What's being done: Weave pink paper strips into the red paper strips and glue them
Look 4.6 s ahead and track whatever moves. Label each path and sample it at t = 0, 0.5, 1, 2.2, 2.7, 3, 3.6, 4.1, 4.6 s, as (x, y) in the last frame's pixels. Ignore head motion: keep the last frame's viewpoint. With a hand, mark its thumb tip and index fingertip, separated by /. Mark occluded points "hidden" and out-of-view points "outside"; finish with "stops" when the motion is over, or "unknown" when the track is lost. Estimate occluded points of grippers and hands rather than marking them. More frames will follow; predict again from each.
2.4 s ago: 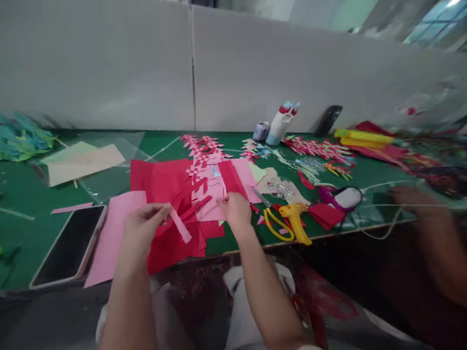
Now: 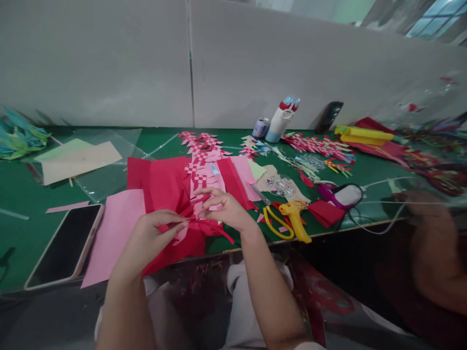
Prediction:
pink paper strip: (201, 207) (197, 209) (198, 207) (202, 207) (195, 204) (193, 205) (192, 206) (193, 216) (196, 223)
left hand: (187, 225)/(187, 228) (189, 218)/(189, 216) (189, 217)/(192, 214) (189, 218)/(191, 216) (186, 213)/(188, 211) (186, 212)/(187, 210) (186, 210)/(186, 210) (191, 208)/(190, 209) (199, 213)/(192, 205)
right hand: (197, 216)/(199, 215) (197, 211)/(197, 212) (197, 212)/(201, 208) (205, 207)/(204, 209) (196, 203)/(198, 203) (195, 204)/(196, 205) (196, 206)/(191, 205) (197, 207)/(195, 204) (199, 207)/(198, 199)

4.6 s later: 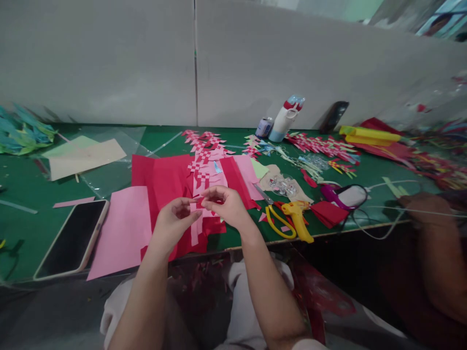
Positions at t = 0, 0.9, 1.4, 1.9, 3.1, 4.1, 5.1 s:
pink paper strip: (199, 220) (203, 221) (200, 223) (200, 224) (204, 222) (199, 209) (202, 210)
left hand: (202, 211)/(196, 203) (203, 215)/(199, 214) (205, 218)/(199, 220) (203, 215)/(197, 221) (203, 213)/(198, 221) (193, 201)/(191, 199) (198, 205)/(195, 205)
right hand: (202, 204)/(202, 196) (201, 206)/(201, 196) (204, 202)/(203, 193) (202, 202)/(203, 193) (202, 201)/(205, 192) (194, 202)/(195, 203) (198, 197)/(203, 200)

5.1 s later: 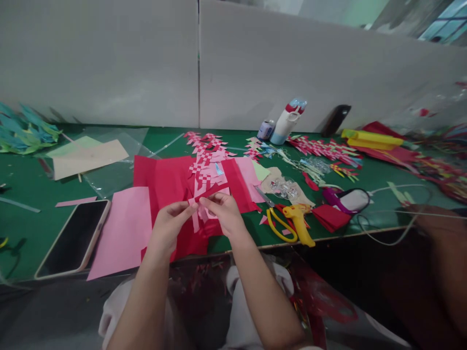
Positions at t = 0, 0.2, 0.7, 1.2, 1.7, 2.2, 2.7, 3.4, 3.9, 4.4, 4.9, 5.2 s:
pink and red paper strip weave: (195, 213) (194, 213) (197, 212) (196, 214) (196, 215) (188, 215) (181, 211) (162, 210) (162, 208) (164, 209) stops
pink paper strip: (203, 212) (203, 213) (203, 216) (204, 217) (203, 220) (192, 216) (186, 213) (165, 210) (165, 209) (167, 209) stops
red paper rectangle: (238, 185) (238, 185) (238, 185) (238, 185) (238, 185) (238, 185) (238, 185) (238, 185) (238, 185) (247, 177) (235, 182) (216, 195)
left hand: (199, 206)/(196, 206) (193, 203)/(190, 203) (198, 205)/(191, 201) (193, 203)/(190, 203) (195, 203)/(190, 202) (188, 199)/(184, 202) (178, 196)/(175, 198) (156, 195)/(149, 197) (156, 195)/(148, 197) (159, 196)/(150, 197) stops
right hand: (200, 199)/(204, 201) (199, 200)/(204, 202) (197, 200)/(203, 201) (195, 204)/(200, 201) (194, 206)/(197, 205) (192, 224)/(194, 225) (200, 240)/(198, 241) (252, 189)/(249, 190) (266, 194)/(265, 196) (259, 189)/(257, 194) (246, 192)/(245, 195) (224, 193)/(226, 203)

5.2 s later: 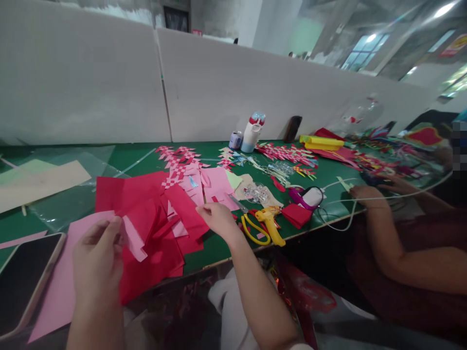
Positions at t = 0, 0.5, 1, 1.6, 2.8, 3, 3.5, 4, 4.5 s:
pink and red paper strip weave: (132, 235) (134, 236) (139, 237) (130, 239) (177, 243) (176, 246) (170, 243) (171, 248) (170, 241)
pink paper strip: (136, 233) (138, 234) (143, 235) (135, 238) (179, 251) (178, 255) (171, 249) (172, 254) (170, 246)
pink paper strip: hidden (204, 176) (203, 203) (196, 221) (177, 213) (182, 212) (190, 207) (180, 212) (169, 209)
left hand: (126, 219)/(116, 221) (128, 217)/(121, 221) (131, 217)/(129, 221) (121, 220)/(118, 223) (177, 237)/(178, 237) (176, 239)/(177, 239) (168, 232)/(168, 235) (171, 238)/(170, 242) (169, 231)/(169, 231)
right hand: (198, 207)/(201, 217) (209, 186)/(207, 186) (199, 190)/(195, 177) (195, 211)/(194, 211) (172, 202)/(176, 200) (178, 197)/(183, 196) (188, 192)/(191, 191) (179, 200)/(184, 197) (175, 204)/(177, 202)

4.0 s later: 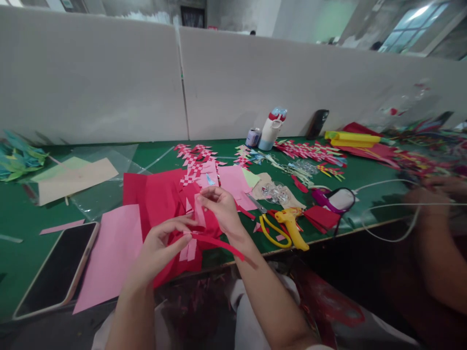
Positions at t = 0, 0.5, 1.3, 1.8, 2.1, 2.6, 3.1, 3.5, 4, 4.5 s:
pink and red paper strip weave: (191, 243) (190, 237) (178, 231) (166, 224) (168, 223) (174, 223) stops
pink paper strip: (193, 250) (191, 242) (183, 233) (169, 225) (171, 224) (177, 224) (179, 224) stops
pink paper strip: (199, 209) (189, 206) (207, 199) (206, 199) (205, 202) (199, 202) (195, 207) (187, 214) (185, 214) (187, 218)
left hand: (191, 234)/(190, 237) (189, 226)/(189, 227) (175, 219)/(173, 221) (160, 214)/(156, 216) (162, 215)/(159, 216) (170, 215)/(166, 216) stops
right hand: (199, 197)/(203, 194) (195, 200)/(196, 199) (206, 194)/(208, 194) (211, 193)/(213, 191) (207, 196)/(210, 195) (199, 197)/(200, 197) (197, 200)/(198, 200) (185, 214)/(188, 215) (182, 215)/(188, 211) (183, 216)/(186, 201)

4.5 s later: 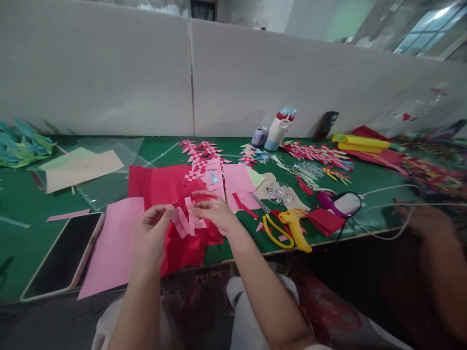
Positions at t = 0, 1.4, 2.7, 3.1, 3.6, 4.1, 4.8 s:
pink paper strip: (184, 221) (187, 222) (190, 228) (186, 227) (184, 226) (177, 223) (178, 223)
pink paper strip: (191, 213) (194, 218) (195, 226) (191, 222) (188, 215) (182, 214) (184, 213)
left hand: (174, 208)/(171, 208) (180, 208)/(177, 210) (183, 212)/(179, 211) (179, 209)/(176, 210) (173, 208)/(171, 210) (165, 206)/(162, 208) (167, 206)/(165, 207)
right hand: (188, 211)/(191, 196) (185, 207)/(188, 206) (185, 214)/(188, 213) (182, 218)/(186, 220) (182, 223)/(186, 217) (184, 228)/(187, 231) (189, 213)/(194, 214)

